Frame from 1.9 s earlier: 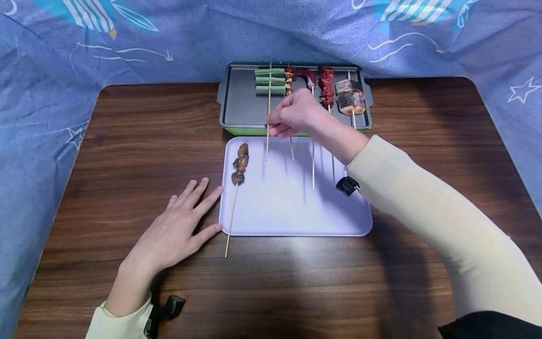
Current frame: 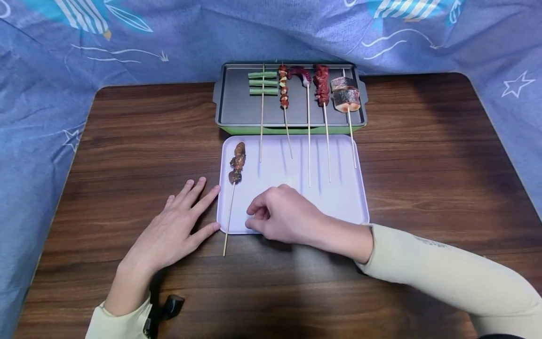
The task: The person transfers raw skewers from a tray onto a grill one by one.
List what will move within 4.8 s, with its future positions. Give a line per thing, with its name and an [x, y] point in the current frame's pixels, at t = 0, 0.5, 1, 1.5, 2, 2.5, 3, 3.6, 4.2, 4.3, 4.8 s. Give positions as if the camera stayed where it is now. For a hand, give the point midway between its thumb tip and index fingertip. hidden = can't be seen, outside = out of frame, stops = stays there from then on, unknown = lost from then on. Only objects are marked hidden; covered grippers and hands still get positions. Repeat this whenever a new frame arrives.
brown meat skewer: [235, 175] [235, 175] [235, 175] [236, 175] [236, 185] [224, 181] [225, 121] [235, 93] [241, 96] stops
right hand: [246, 223] [242, 216] [230, 213] [230, 212] [234, 222] [225, 228] [224, 167] [230, 128] [233, 123] [234, 123] [238, 123]

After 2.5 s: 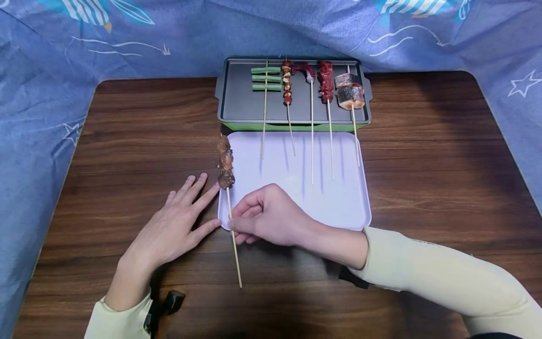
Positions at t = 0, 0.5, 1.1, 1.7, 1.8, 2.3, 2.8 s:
brown meat skewer: [226, 178] [228, 118] [238, 89] [244, 92] [244, 92] [244, 90] hidden
right hand: [227, 226] [226, 164] [233, 124] [236, 120] [237, 120] [241, 120] unknown

